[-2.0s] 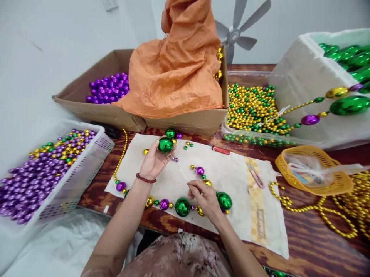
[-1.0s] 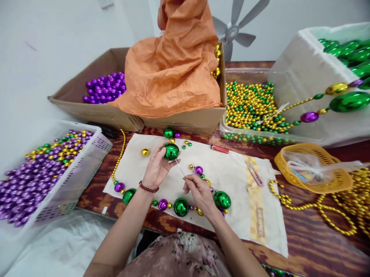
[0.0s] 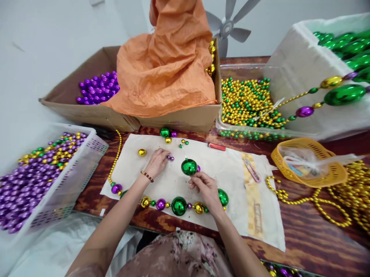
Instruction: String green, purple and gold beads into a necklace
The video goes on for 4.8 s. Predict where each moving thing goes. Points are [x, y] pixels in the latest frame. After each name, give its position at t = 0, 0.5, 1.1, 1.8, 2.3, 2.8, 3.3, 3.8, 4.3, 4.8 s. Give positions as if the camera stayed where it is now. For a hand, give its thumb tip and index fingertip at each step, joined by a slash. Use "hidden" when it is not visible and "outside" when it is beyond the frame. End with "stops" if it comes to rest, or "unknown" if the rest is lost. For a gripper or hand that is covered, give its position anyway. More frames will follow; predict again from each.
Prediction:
beading needle: [188, 166] [181, 169] [179, 167] [175, 167] [175, 165] [167, 150] [179, 148] [175, 163] stops
large green bead: [189, 167] [183, 172] stops
small purple bead: [169, 157] [166, 149] [164, 149] [176, 170] hidden hidden hidden hidden hidden hidden
medium gold bead: [168, 140] [168, 140] [168, 140] [168, 140] [168, 140] [169, 139] [161, 142] [159, 146] [159, 145] [163, 150]
left hand: [166, 158]/[171, 155] [166, 149]/[167, 147] [164, 149]/[167, 144] [165, 155]/[168, 154] [160, 150]/[165, 150] [172, 140]/[167, 139] [162, 143]/[161, 140] [158, 146]/[158, 139] [156, 145]/[159, 138] [162, 151]/[164, 143]
right hand: [193, 176]/[191, 179] [190, 180]/[189, 185] [190, 181]/[191, 187] [191, 181]/[186, 183] [181, 170]/[176, 172] [180, 169]/[176, 173] [184, 170]/[179, 169] [184, 181]/[179, 182] [183, 183]/[178, 184] [180, 179]/[175, 180]

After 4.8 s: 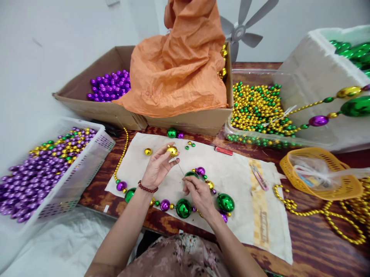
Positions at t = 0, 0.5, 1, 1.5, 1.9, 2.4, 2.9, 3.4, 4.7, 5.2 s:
beading needle: [180, 167] [186, 158] [191, 160] [191, 164] [192, 161] [185, 166] [185, 162] [186, 155] [176, 163] [175, 163]
medium gold bead: [172, 152] [189, 167] [193, 167] [193, 169] [194, 169] [188, 171] [188, 170] [193, 171] [182, 174] [181, 174]
small green bead: [187, 148] [187, 148] [187, 148] [187, 148] [188, 147] [173, 141] [178, 146] [190, 162] [177, 166] [177, 166]
medium purple bead: [180, 135] [180, 135] [180, 135] [180, 135] [180, 135] hidden hidden hidden [166, 144] [164, 144]
small purple bead: [177, 160] [177, 160] [178, 159] [177, 150] hidden hidden hidden hidden [177, 148] [177, 148]
left hand: [171, 152]/[173, 144] [174, 154]/[178, 152] [178, 160]/[181, 160] [177, 152]/[179, 150] [187, 147]/[189, 145] [173, 140]/[175, 139] [176, 142]/[179, 142] [182, 137]/[186, 134] [163, 142]/[166, 137] [162, 143]/[163, 136]
right hand: [186, 181]/[182, 182] [191, 176]/[186, 178] [194, 178]/[190, 177] [195, 178]/[191, 180] [196, 177]/[193, 180] [192, 180]/[188, 183] [192, 179]/[188, 181] [196, 179]/[192, 183] [185, 182]/[183, 185] [186, 183]/[182, 185]

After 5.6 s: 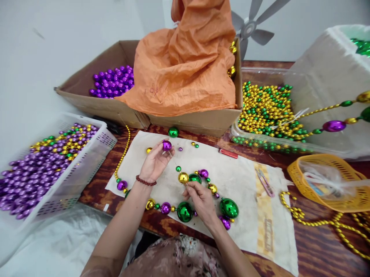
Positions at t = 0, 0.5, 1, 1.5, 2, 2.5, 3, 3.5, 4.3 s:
beading needle: [177, 165] [179, 166] [178, 168] [173, 164] [173, 162] [173, 160] [173, 150] [183, 158] [181, 163]
medium gold bead: [183, 178] [183, 174] [182, 176] [175, 176] [171, 177] [172, 175] [178, 171] [186, 172] [190, 176]
small green bead: [178, 168] [178, 165] [177, 167] [173, 167] [171, 169] [171, 166] [175, 162] [183, 162] [183, 166]
medium purple bead: [166, 145] [174, 157] [173, 159] [172, 159] [173, 160] [172, 159] [174, 154] [182, 153] [177, 158]
left hand: [164, 144]/[166, 137] [172, 155]/[174, 148] [171, 159]/[173, 153] [172, 151]/[174, 153] [175, 153]/[177, 155] [174, 151]/[176, 153] [175, 147]/[176, 148] [183, 145]/[185, 147] [168, 146]/[183, 148]
right hand: [187, 186]/[184, 189] [187, 183]/[183, 186] [185, 183]/[185, 186] [180, 182]/[178, 185] [182, 154]/[180, 156] [183, 162]/[182, 166] [178, 180]/[178, 182] [187, 178]/[186, 181] [194, 181]/[192, 183]

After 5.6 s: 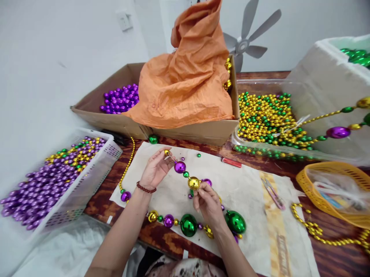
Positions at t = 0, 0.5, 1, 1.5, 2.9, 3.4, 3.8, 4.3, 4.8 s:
beading needle: [182, 169] [182, 169] [181, 170] [177, 161] [168, 138] [193, 114] [231, 127] [231, 140] [186, 146]
large green bead: [193, 192] [193, 192] [193, 192] [193, 192] [188, 188] [194, 196] [214, 204] [232, 207] [213, 197]
small purple bead: [190, 195] [190, 195] [190, 195] [190, 195] [161, 203] [182, 219] [202, 234] [234, 258] [197, 228]
medium gold bead: [194, 183] [194, 182] [189, 180] [176, 181] [173, 188] [182, 195] [203, 206] [213, 205] [193, 193]
small green bead: [186, 175] [187, 174] [183, 172] [176, 173] hidden hidden hidden [204, 197] [186, 191]
medium purple bead: [180, 167] [180, 167] [177, 165] [176, 167] [172, 181] [181, 185] [189, 188] [198, 192] [178, 190]
small gold bead: [166, 152] [167, 152] [170, 158] hidden hidden hidden hidden hidden [173, 188]
left hand: [167, 152]/[169, 148] [166, 152]/[168, 148] [169, 157]/[171, 152] [177, 154]/[178, 151] [177, 172]/[179, 171] [188, 174]/[191, 173] [213, 184]/[215, 186] [197, 186]/[198, 185] [174, 185]/[177, 185]
right hand: [199, 189]/[198, 192] [198, 187]/[198, 190] [193, 186]/[192, 190] [185, 165]/[185, 168] [171, 153]/[173, 159] [197, 129]/[199, 140] [230, 146]/[232, 156] [224, 164]/[224, 165] [187, 171]/[187, 173]

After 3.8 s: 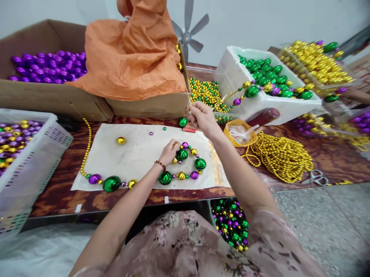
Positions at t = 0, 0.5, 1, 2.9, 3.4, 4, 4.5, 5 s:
beading needle: [186, 88] [187, 98] [157, 106] hidden hidden hidden [140, 142] [141, 145]
large green bead: [182, 155] [194, 152] [180, 150] [176, 153] stops
large green bead: [183, 122] [183, 122] [183, 122] [183, 122] [169, 124] [142, 127] [117, 130] [116, 129]
small purple bead: [175, 156] [187, 157] [171, 152] hidden hidden hidden hidden hidden
medium gold bead: [175, 160] [181, 156] [166, 153] [163, 156] stops
small green bead: hidden [174, 155] [159, 155] [156, 159] stops
medium purple bead: [162, 151] [169, 152] [153, 156] hidden hidden [150, 158] stops
left hand: [179, 144]/[181, 145] [168, 148]/[168, 148] [148, 153]/[150, 154] [187, 124]/[186, 124] [191, 121]/[191, 122] [140, 122]/[140, 117] [106, 124]/[114, 124] [106, 123]/[111, 120]
right hand: [187, 103]/[189, 110] [185, 117]/[185, 118] [160, 126]/[160, 130] unknown

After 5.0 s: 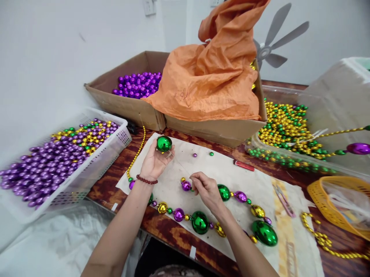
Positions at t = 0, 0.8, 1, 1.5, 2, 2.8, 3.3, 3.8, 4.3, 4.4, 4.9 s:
beading needle: [182, 168] [184, 160] [185, 159] [194, 144] [205, 141] [188, 156] [187, 156] [184, 157] [189, 151] [192, 143] [221, 125]
large green bead: [164, 144] [177, 152] [178, 153] [200, 156] [208, 155] [192, 161] [193, 162] [190, 164] [192, 169] [192, 171] [197, 170]
small purple bead: [195, 155] [195, 155] [195, 155] hidden hidden [176, 140] [177, 139] [186, 157] [191, 164] [192, 166] [199, 169]
left hand: [158, 138]/[163, 136] [174, 150]/[174, 142] [175, 151]/[177, 144] [177, 153]/[178, 149] [195, 156]/[199, 158] [176, 135]/[177, 137] [177, 136]/[176, 139] [187, 149]/[185, 149] [194, 146]/[193, 146] [185, 142]/[186, 143] [170, 154]/[165, 153]
right hand: [192, 178]/[189, 182] [188, 167]/[185, 170] [187, 169]/[182, 163] [203, 166]/[204, 168] [209, 166]/[209, 167] [199, 170]/[198, 173] [199, 171]/[198, 173] [199, 171]/[198, 170] [190, 160]/[186, 162] [191, 159]/[188, 161] [209, 148]/[206, 151]

